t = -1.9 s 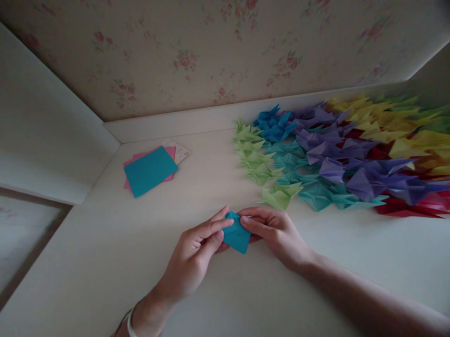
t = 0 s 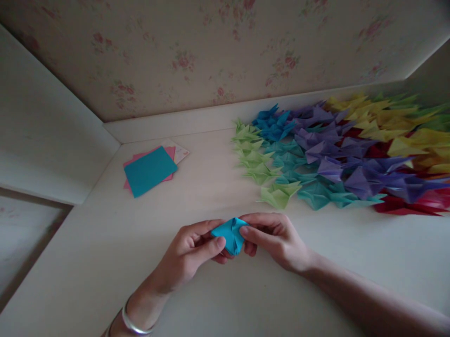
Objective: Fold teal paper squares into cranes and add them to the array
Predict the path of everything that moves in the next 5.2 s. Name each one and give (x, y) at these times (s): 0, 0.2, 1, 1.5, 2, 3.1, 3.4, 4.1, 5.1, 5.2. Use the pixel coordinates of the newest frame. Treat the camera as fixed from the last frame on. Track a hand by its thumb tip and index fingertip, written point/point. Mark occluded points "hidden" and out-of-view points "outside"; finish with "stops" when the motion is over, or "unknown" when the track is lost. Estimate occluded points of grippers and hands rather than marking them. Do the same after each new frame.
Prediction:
folded teal paper crane: (231, 235) (231, 238) (233, 241) (234, 238) (231, 238) (235, 243) (235, 249) (235, 238) (232, 220) (233, 219)
left hand: (227, 238)/(235, 228) (226, 237)/(231, 228) (223, 234)/(233, 227) (222, 230)/(228, 228) (226, 229)/(234, 226) (233, 239)/(234, 251) (233, 238)/(237, 257) (225, 227)/(233, 226) (224, 224)/(226, 220) (224, 226)/(228, 222)
right hand: (240, 230)/(234, 239) (241, 231)/(231, 232) (244, 233)/(238, 230) (244, 236)/(240, 237) (236, 234)/(229, 231) (236, 236)/(233, 247) (233, 236)/(234, 251) (237, 221)/(240, 239) (242, 224)/(237, 217) (242, 223)/(240, 215)

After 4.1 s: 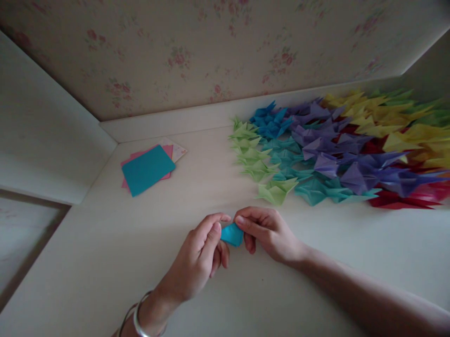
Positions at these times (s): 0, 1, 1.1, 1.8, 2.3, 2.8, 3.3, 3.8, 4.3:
folded teal paper crane: (232, 234) (230, 216) (231, 215) (229, 225) (223, 216) (226, 217) (225, 219) (227, 208) (229, 212)
left hand: (222, 223)/(230, 223) (221, 221)/(223, 217) (222, 223)/(226, 218) (219, 224)/(225, 223) (205, 212)/(208, 212) (212, 221)/(217, 219) (211, 218)/(217, 218) (207, 212)/(210, 209) (213, 214)/(215, 208)
right hand: (234, 217)/(237, 235) (240, 220)/(234, 213) (239, 220)/(237, 212) (236, 222)/(229, 223) (245, 210)/(236, 212) (235, 219)/(228, 210) (234, 218)/(230, 217) (254, 203)/(248, 201) (245, 218)/(242, 202)

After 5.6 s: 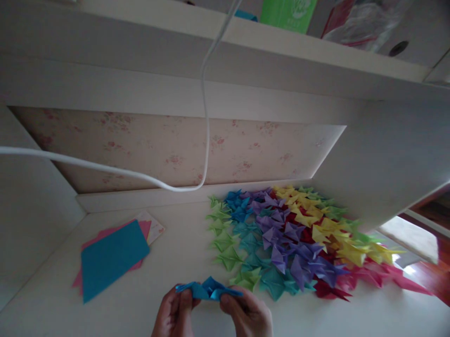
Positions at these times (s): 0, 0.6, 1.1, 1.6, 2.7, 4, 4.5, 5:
folded teal paper crane: (210, 290) (221, 282) (229, 273) (231, 262) (245, 223) (245, 228) stops
left hand: (186, 288)/(182, 288) (203, 285)/(203, 281) (213, 277)/(213, 272) (209, 266)/(213, 267) (204, 284)/(207, 285) (102, 285)/(108, 266) (92, 287)/(105, 284) (96, 283)/(99, 286)
right hand: (223, 295)/(219, 297) (241, 281)/(237, 277) (246, 266)/(240, 269) (254, 253)/(248, 258) (258, 217)/(254, 220) unknown

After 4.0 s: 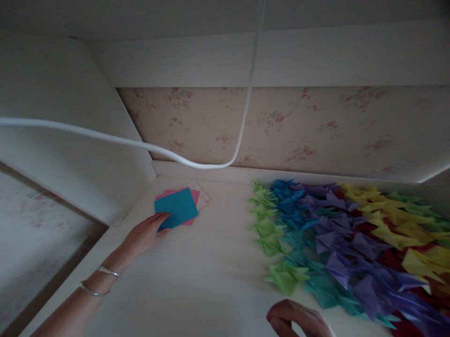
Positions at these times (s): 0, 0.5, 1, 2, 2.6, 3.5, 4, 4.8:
teal paper square: (176, 208) (175, 209) (175, 210) (166, 205) (159, 196) outside (258, 317) outside
left hand: (168, 227)/(171, 216) (162, 226)/(169, 228) (165, 225)/(166, 227) (151, 208)/(148, 203) (128, 211)/(136, 198) (209, 298)/(205, 280) (221, 281)/(216, 266) (220, 311)/(220, 295)

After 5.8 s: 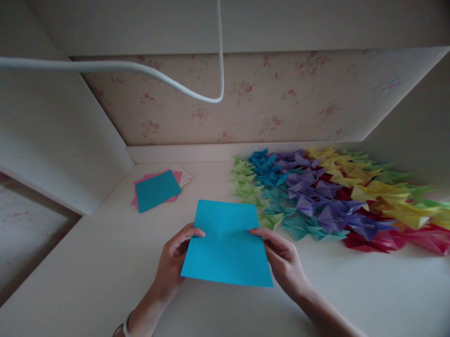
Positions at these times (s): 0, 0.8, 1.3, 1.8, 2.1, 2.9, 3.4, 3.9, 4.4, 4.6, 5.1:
teal paper square: (227, 242) (228, 225) (229, 242) (231, 270) (231, 275) (230, 278) (231, 277) (233, 286) (228, 278) (228, 276) (228, 272)
left hand: (204, 245)/(204, 238) (204, 235)/(207, 239) (213, 244)/(207, 224) (230, 260)/(234, 237) (231, 263)/(234, 240) (228, 260)/(233, 238) (226, 260)/(234, 239) (227, 265)/(237, 242) (221, 254)/(227, 234) (219, 252)/(225, 234) (219, 250)/(223, 232)
right hand: (257, 241)/(250, 235) (255, 238)/(248, 246) (255, 236)/(255, 234) (249, 242)/(243, 232) (242, 243)/(242, 235) (241, 240)/(239, 240) (241, 239)/(237, 243) (242, 239)/(240, 250) (244, 237)/(241, 240) (247, 234)/(243, 239) (245, 235)/(244, 235)

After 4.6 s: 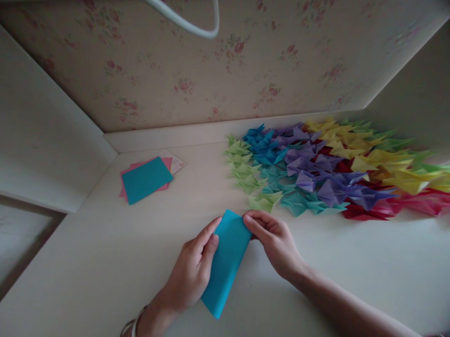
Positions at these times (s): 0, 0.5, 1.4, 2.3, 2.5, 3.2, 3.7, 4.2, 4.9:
teal paper square: (227, 260) (227, 256) (229, 255) (226, 255) (226, 255) (225, 252) (225, 251) (224, 249) (226, 242)
left hand: (217, 237)/(221, 218) (216, 236)/(220, 216) (216, 243)/(222, 219) (215, 238)/(219, 217) (215, 239)/(218, 217) (212, 235)/(215, 215) (211, 235)/(214, 215) stops
right hand: (244, 218)/(241, 222) (243, 218)/(242, 218) (235, 227)/(230, 234) (240, 219)/(238, 240) (242, 217)/(238, 239) (235, 227)/(232, 246) (231, 233)/(228, 255) (228, 242)/(230, 265) (227, 241)/(229, 266)

